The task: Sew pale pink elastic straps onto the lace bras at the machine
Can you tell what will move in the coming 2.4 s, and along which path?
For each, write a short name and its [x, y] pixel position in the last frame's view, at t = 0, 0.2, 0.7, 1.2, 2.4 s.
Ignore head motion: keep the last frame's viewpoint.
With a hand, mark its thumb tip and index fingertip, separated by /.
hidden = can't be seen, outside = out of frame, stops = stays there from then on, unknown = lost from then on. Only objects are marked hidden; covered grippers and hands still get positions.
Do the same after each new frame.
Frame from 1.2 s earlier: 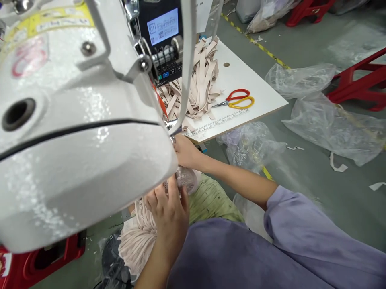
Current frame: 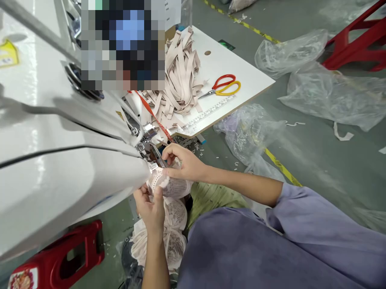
pale pink lace bra: [171, 184] [172, 186] [172, 187] [203, 197] [207, 190]
left hand: [157, 186]/[144, 178] [155, 187]/[144, 180] [152, 190]/[141, 182] [168, 195]/[174, 192] [185, 184]/[187, 183]
right hand: [162, 171]/[165, 160] [163, 174]/[166, 162] [160, 177]/[165, 161] [190, 182]/[187, 182] [203, 181]/[204, 179]

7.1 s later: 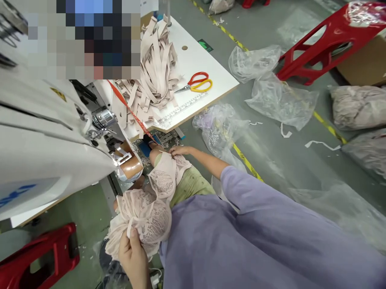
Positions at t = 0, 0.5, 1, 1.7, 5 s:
pale pink lace bra: [160, 197] [154, 201] [172, 194] [177, 217] [146, 176]
pale pink elastic strap: hidden hidden [171, 123] [168, 132] hidden
left hand: [134, 230]/[139, 235] [109, 225]/[113, 226] [155, 189]/[153, 183] [200, 227]/[201, 219] [126, 181]/[131, 172]
right hand: [168, 156]/[168, 156] [189, 142]/[188, 143] [172, 123]/[174, 123] [162, 130]/[168, 130] [121, 150]/[123, 148]

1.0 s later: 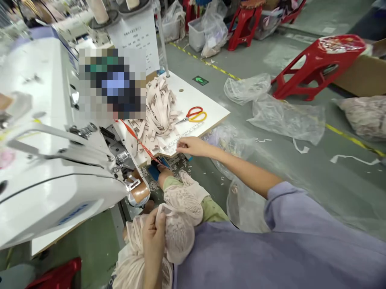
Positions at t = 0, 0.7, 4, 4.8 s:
pale pink lace bra: [180, 218] [186, 245] [154, 200] [158, 202]
pale pink elastic strap: [176, 150] [172, 160] hidden [135, 184]
left hand: [163, 213]/[161, 207] [209, 257]/[211, 249] [138, 204]/[142, 196] [139, 207]/[141, 201]
right hand: [177, 150]/[178, 149] [167, 158]/[173, 157] [134, 176]/[136, 175] [134, 173]/[133, 173]

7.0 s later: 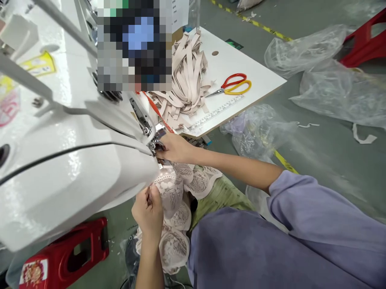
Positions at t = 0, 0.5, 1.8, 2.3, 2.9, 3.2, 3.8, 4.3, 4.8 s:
pale pink lace bra: [178, 181] [182, 181] [210, 200] [191, 190] [195, 210] [194, 212] [194, 190] [190, 191] [190, 187]
pale pink elastic strap: [162, 165] [160, 163] [237, 151] [203, 173] [190, 207] [188, 197] [177, 209] stops
left hand: [154, 189]/[151, 183] [154, 183]/[151, 183] [187, 211]/[186, 215] [152, 192]/[151, 190] [185, 211]/[188, 213] [178, 212]/[183, 206] [175, 218]/[179, 216] [173, 207]/[176, 206] [172, 208]/[176, 209]
right hand: [156, 151]/[153, 150] [158, 150]/[155, 150] [248, 121]/[257, 123] [208, 175]/[210, 173] [191, 213]/[188, 210] [188, 204]/[189, 205] [189, 225]/[190, 228] [182, 215]/[184, 222] [182, 215]/[179, 216]

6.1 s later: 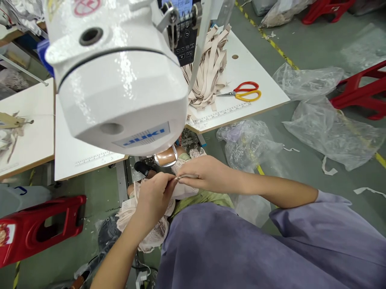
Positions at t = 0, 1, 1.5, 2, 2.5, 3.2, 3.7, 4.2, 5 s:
pale pink lace bra: [183, 186] [172, 176] [177, 173] [181, 165] [183, 162] [180, 162] [183, 169] [157, 203] [168, 197]
pale pink elastic strap: [182, 177] [174, 161] [179, 161] hidden hidden hidden [192, 137] hidden hidden
left hand: [174, 180]/[176, 183] [157, 171]/[162, 159] [160, 169]/[165, 158] [163, 164]/[164, 157] [163, 165]/[164, 157] [158, 167]/[158, 161] [174, 177]/[174, 175] [136, 192]/[139, 199] [153, 185]/[159, 184]
right hand: [181, 179]/[181, 183] [170, 157]/[165, 154] [175, 164]/[172, 146] [175, 147]/[164, 144] [174, 145]/[164, 143] [175, 146]/[168, 139] [186, 170]/[194, 174] [143, 179]/[140, 178] [157, 183]/[153, 179]

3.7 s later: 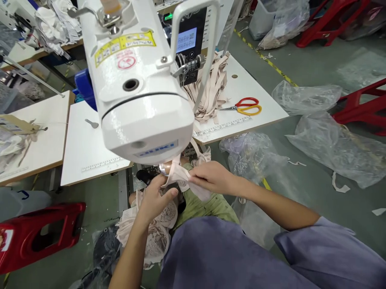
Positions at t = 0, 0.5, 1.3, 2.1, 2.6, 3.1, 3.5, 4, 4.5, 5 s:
pale pink lace bra: [187, 178] [160, 212] [171, 207] [186, 196] [174, 204] [172, 203] [173, 205] [173, 199] [184, 196] [192, 200]
red and yellow scissors: [242, 107] [242, 107] [242, 107] [243, 111] [203, 200] [187, 197] [186, 199] [192, 194] [224, 119] [228, 117]
left hand: [177, 186]/[177, 184] [140, 200]/[142, 207] [156, 193]/[162, 193] [166, 186]/[169, 189] [160, 187]/[166, 190] [160, 191]/[166, 194] [164, 187]/[168, 192] [158, 184]/[162, 189] [160, 186]/[163, 182] [186, 184]/[184, 197]
right hand: [190, 180]/[197, 184] [148, 187]/[144, 185] [161, 192]/[157, 187] [245, 114]/[242, 108] [211, 211]/[202, 195] [194, 202]/[186, 193] [192, 208]/[184, 193] [198, 198]/[191, 189] [225, 123]/[223, 118] [195, 184]/[183, 184]

